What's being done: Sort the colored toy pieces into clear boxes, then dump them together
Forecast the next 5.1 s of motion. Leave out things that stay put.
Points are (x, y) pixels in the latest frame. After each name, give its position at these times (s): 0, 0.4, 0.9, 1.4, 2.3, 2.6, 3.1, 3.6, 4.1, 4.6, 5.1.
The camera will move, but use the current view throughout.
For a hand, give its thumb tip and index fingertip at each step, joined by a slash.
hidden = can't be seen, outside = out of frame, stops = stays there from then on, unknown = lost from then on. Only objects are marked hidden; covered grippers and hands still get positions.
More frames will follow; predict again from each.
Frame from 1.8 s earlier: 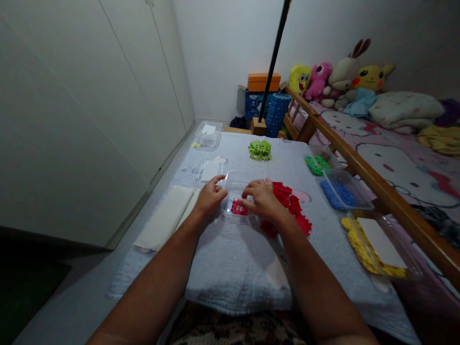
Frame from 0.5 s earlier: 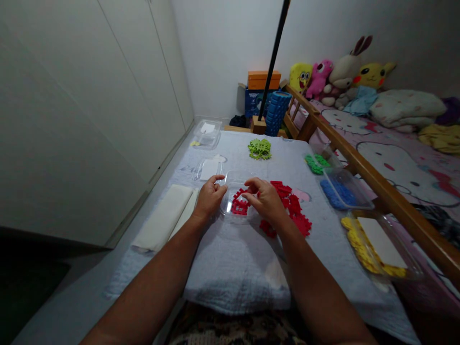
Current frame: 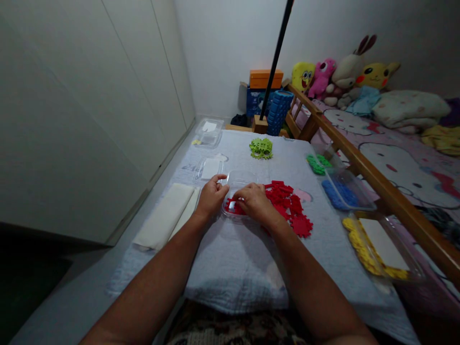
red solid square tile: hidden hidden hidden hidden (283, 206) (272, 193) (241, 199) (243, 206) stops
small red block: hidden hidden hidden hidden hidden hidden hidden hidden hidden (272, 189) (249, 195)
right hand: (237, 200)/(233, 204) (271, 185)/(264, 184) (276, 197)/(275, 197) (277, 202)/(276, 200) (274, 216)/(273, 207) (264, 200)/(261, 188) (241, 196)/(235, 190) (242, 209)/(235, 203) (276, 191)/(274, 189) (274, 190)/(270, 188) (248, 196)/(243, 194)

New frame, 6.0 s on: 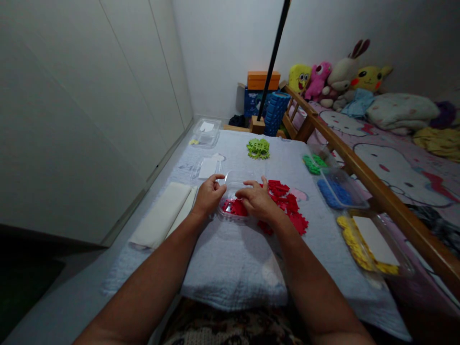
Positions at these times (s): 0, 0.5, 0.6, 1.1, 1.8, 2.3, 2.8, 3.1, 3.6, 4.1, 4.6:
small red block: hidden hidden (259, 192) (258, 194) (248, 189) (239, 192) stops
short red connector piece: hidden hidden hidden hidden hidden hidden (260, 195) (260, 188) (251, 186) (251, 186) (246, 192)
right hand: (244, 198)/(235, 199) (264, 193)/(261, 190) (260, 197)/(259, 192) (262, 195)/(259, 195) (251, 189)/(247, 190) (257, 186)/(251, 185) (260, 196)/(258, 193) (264, 188)/(260, 187) (255, 186)/(248, 186) (255, 186)/(248, 185) (268, 183)/(262, 181)

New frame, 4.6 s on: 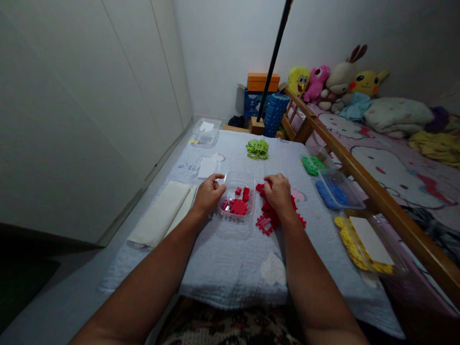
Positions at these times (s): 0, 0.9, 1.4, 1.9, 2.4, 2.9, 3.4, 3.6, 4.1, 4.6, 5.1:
short red connector piece: (266, 187) (250, 183) (250, 189) stops
small red block: hidden hidden hidden (271, 183) (265, 188) (248, 190) (247, 190) (240, 195) stops
small red block: hidden hidden hidden hidden hidden hidden hidden hidden (269, 194) (269, 193) (262, 184)
right hand: (267, 184)/(261, 181) (251, 188)/(247, 184) (250, 187)/(248, 183) (271, 184)/(265, 180) (264, 190)/(261, 189) (246, 193)/(243, 190) (248, 189)/(245, 184) (262, 184)/(259, 181) (272, 202)/(269, 202) (274, 199)/(268, 199) (266, 184)/(261, 184)

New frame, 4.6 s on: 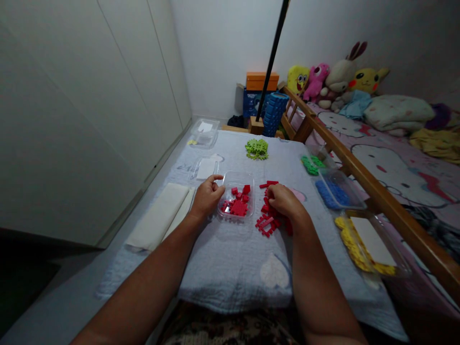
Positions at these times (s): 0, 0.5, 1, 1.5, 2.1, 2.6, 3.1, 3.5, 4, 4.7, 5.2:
small red block: (268, 194) (261, 185) (247, 186) (242, 186) (246, 186) (246, 186) hidden hidden hidden hidden hidden
red toothed strip: hidden hidden hidden hidden (268, 203) (263, 200) (248, 183) (243, 187) (246, 191) (246, 191) hidden
short red connector piece: hidden hidden hidden hidden hidden hidden hidden hidden hidden (276, 194) (242, 182)
right hand: (273, 200)/(267, 200) (266, 185)/(261, 185) (250, 186)/(243, 187) (248, 184)/(243, 184) (273, 195)/(270, 196) (264, 209)/(262, 208) (251, 186)/(246, 183) (247, 184)/(244, 180) (269, 186)/(266, 184) (276, 199)/(273, 198) (243, 186)/(239, 184)

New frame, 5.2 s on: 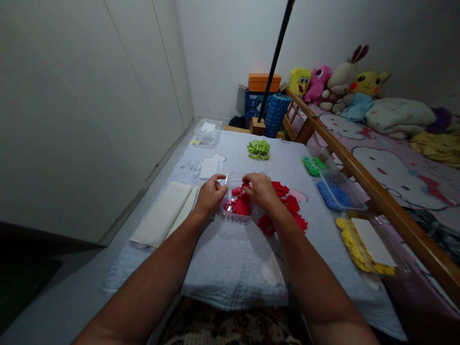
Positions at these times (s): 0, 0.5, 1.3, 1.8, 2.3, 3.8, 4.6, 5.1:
red toothed strip: hidden hidden (270, 203) (262, 189) (237, 187) (236, 194) hidden hidden
red toothed strip: hidden hidden hidden hidden hidden (268, 210) (255, 188) (250, 185)
right hand: (245, 186)/(242, 184) (251, 184)/(247, 180) (273, 213)/(271, 212) (262, 191)/(260, 191) (239, 184)/(237, 183) (271, 213)/(271, 214) (259, 188)/(255, 187) (254, 181)/(246, 178)

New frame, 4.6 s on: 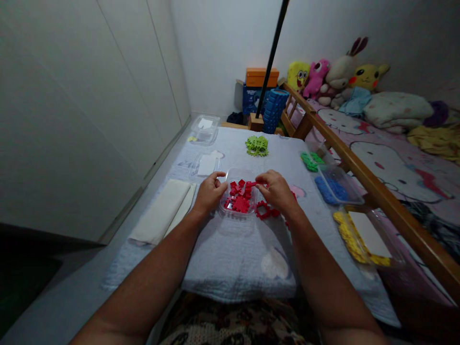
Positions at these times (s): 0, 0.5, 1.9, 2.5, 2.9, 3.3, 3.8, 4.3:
small red toy piece: hidden hidden (267, 192) (242, 184) stops
red toothed strip: hidden hidden hidden hidden hidden (265, 194) (264, 193) (257, 177)
right hand: (257, 184)/(254, 184) (252, 177)/(244, 174) (269, 196)/(266, 196) (240, 184)/(240, 183) (258, 181)/(255, 180) (267, 193)/(265, 194) (267, 195)/(263, 193) (258, 179)/(252, 177)

